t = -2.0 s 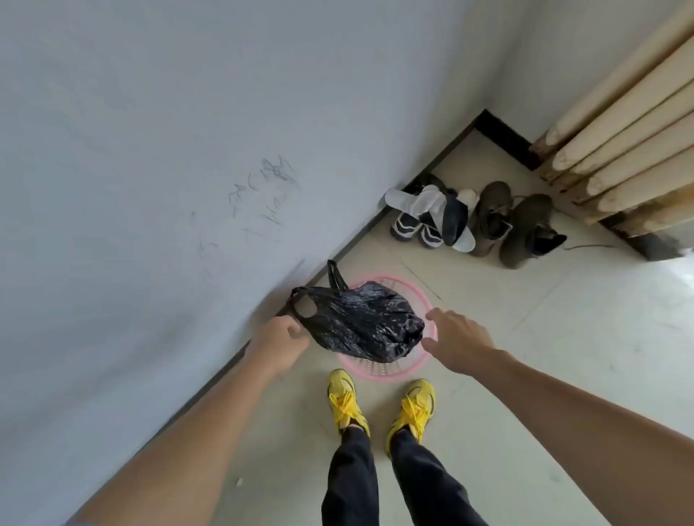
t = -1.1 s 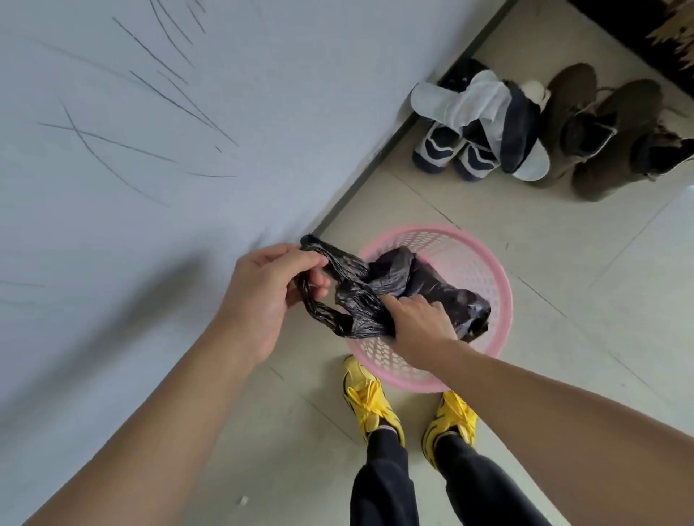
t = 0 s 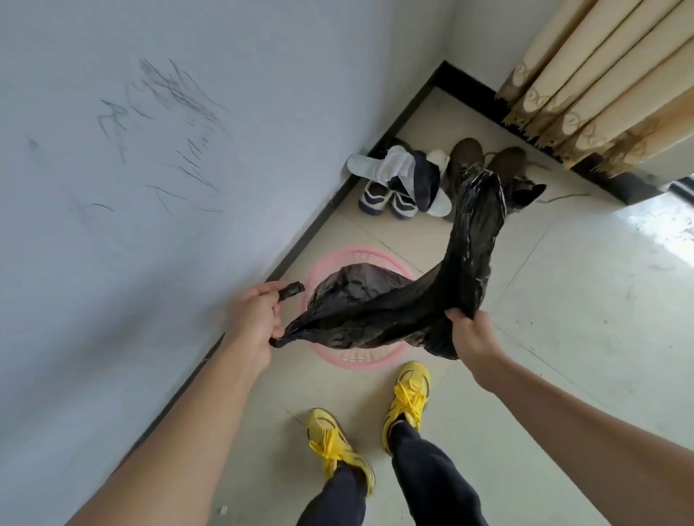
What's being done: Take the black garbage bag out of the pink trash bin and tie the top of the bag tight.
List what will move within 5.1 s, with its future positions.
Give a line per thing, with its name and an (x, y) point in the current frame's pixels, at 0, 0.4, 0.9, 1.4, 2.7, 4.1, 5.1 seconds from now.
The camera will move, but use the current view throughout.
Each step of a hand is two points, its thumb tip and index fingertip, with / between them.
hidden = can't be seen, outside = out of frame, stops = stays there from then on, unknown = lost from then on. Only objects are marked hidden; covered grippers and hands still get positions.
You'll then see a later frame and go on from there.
black garbage bag: (390, 307) (404, 418) outside (421, 494) (396, 475) (391, 485) (381, 458)
left hand: (271, 300)/(286, 289) (263, 400)/(275, 391) (291, 505)/(303, 504) (330, 471)/(322, 442) (368, 445)/(376, 445) (385, 465)/(385, 462) (322, 430)/(322, 430)
right hand: (453, 310)/(447, 315) (484, 412)/(483, 410) (540, 523)/(529, 517) (451, 478)/(461, 461) (422, 425)/(421, 435) (409, 445)/(418, 458) (462, 417)/(460, 431)

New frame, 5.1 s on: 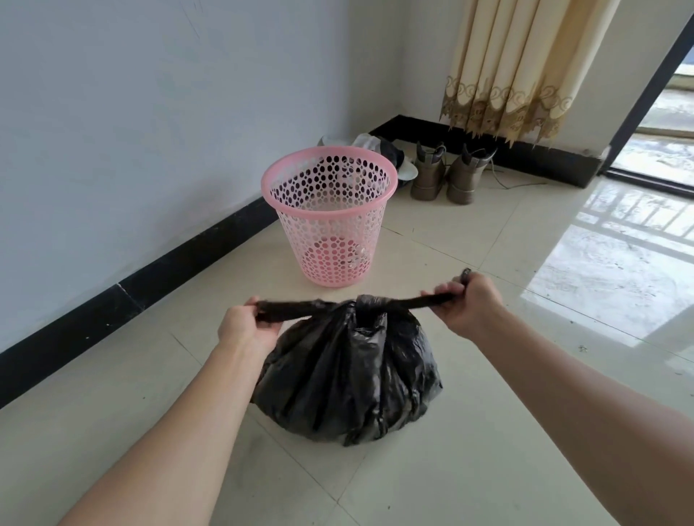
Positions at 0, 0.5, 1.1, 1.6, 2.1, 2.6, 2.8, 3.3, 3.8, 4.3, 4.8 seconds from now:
black garbage bag: (349, 369) (365, 357) (362, 371) (366, 370) (361, 399) (361, 395) (358, 374) (369, 387) (354, 379) (355, 393) (354, 401)
left hand: (258, 313)/(257, 298) (352, 336)/(334, 333) (345, 322)/(335, 336) (316, 294)/(312, 297) (319, 246)/(327, 245) (315, 287)/(311, 278) (331, 307)/(314, 294) (366, 345)/(369, 331) (352, 341)/(355, 336) (366, 348)/(370, 343) (339, 312)/(350, 311)
right hand: (464, 280)/(462, 281) (434, 275)/(415, 295) (386, 279)/(374, 289) (380, 292)/(395, 316) (357, 315)/(390, 339) (378, 322)/(389, 335) (383, 312)/(384, 321) (388, 296)/(390, 310) (383, 320)/(377, 325) (402, 309)/(400, 302) (413, 290)/(410, 307)

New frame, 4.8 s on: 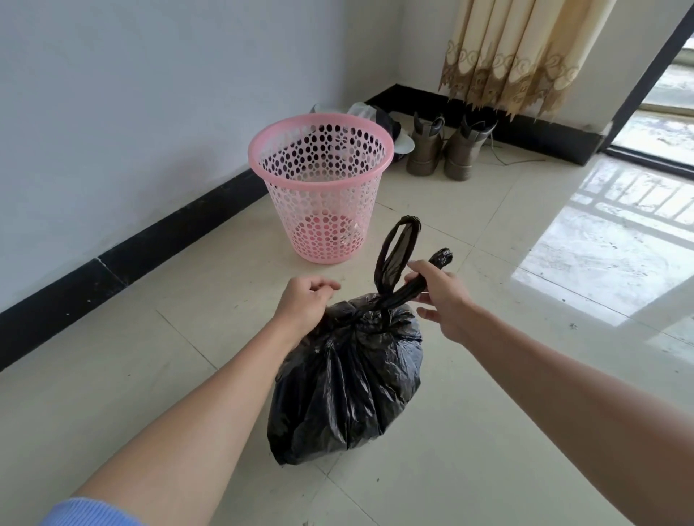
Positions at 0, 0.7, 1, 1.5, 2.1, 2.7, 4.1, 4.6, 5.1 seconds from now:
black garbage bag: (345, 377) (354, 390) (355, 395) (353, 389) (351, 392) (344, 387) (339, 375) (334, 368) (329, 325)
left hand: (331, 288)/(342, 287) (381, 322)/(385, 307) (381, 332)/(393, 317) (373, 313)/(377, 300) (386, 329)/(371, 316) (341, 301)/(358, 292) (326, 309)/(326, 304) (294, 286)/(299, 278) (247, 369)/(250, 363)
right hand: (408, 266)/(404, 283) (420, 292)/(413, 299) (414, 287)/(409, 301) (415, 289)/(415, 301) (407, 290)/(404, 302) (398, 275)/(394, 290) (423, 253)/(414, 271) (405, 253)/(403, 258) (374, 288)/(376, 297)

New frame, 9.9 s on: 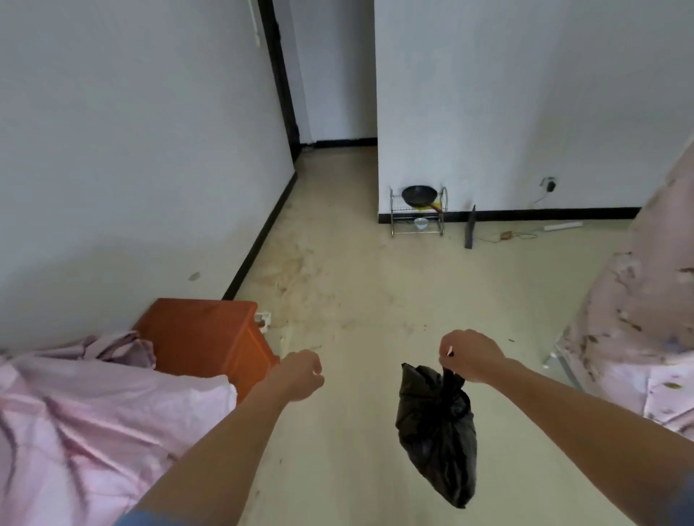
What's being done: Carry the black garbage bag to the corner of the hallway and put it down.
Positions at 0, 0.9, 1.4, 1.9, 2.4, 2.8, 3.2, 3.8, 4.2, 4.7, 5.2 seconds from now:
black garbage bag: (438, 432) (369, 239) (347, 202) (335, 176) (328, 156) (321, 154) (313, 151) (305, 173) (305, 179) stops
left hand: (321, 376)/(318, 370) (304, 195)/(302, 197) (298, 152)/(296, 154) (295, 131)/(294, 132) (290, 116)/(290, 118) (292, 116)/(292, 118) (292, 118)/(292, 120) (292, 142)/(292, 144) (296, 151)/(295, 153) (295, 127)/(294, 129) (296, 125)/(295, 129)
right hand: (444, 357)/(442, 358) (358, 181)/(357, 184) (340, 140)/(339, 143) (326, 126)/(326, 128) (320, 113)/(320, 114) (314, 112)/(313, 114) (306, 114)/(305, 117) (301, 142)/(301, 144) (301, 149)/(301, 151) (299, 126)/(300, 128) (285, 123)/(284, 126)

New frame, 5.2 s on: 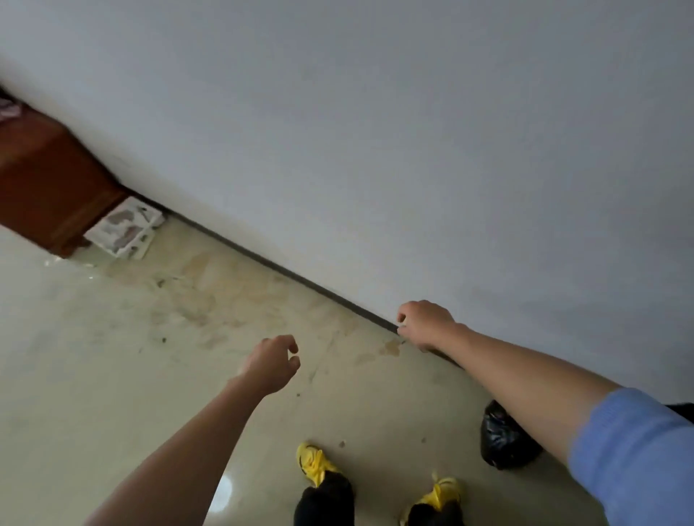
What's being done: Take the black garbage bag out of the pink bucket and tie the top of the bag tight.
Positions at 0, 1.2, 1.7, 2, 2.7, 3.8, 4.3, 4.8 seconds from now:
left hand: (294, 357)/(294, 349) outside outside outside unknown
right hand: (403, 328)/(399, 325) outside outside outside unknown

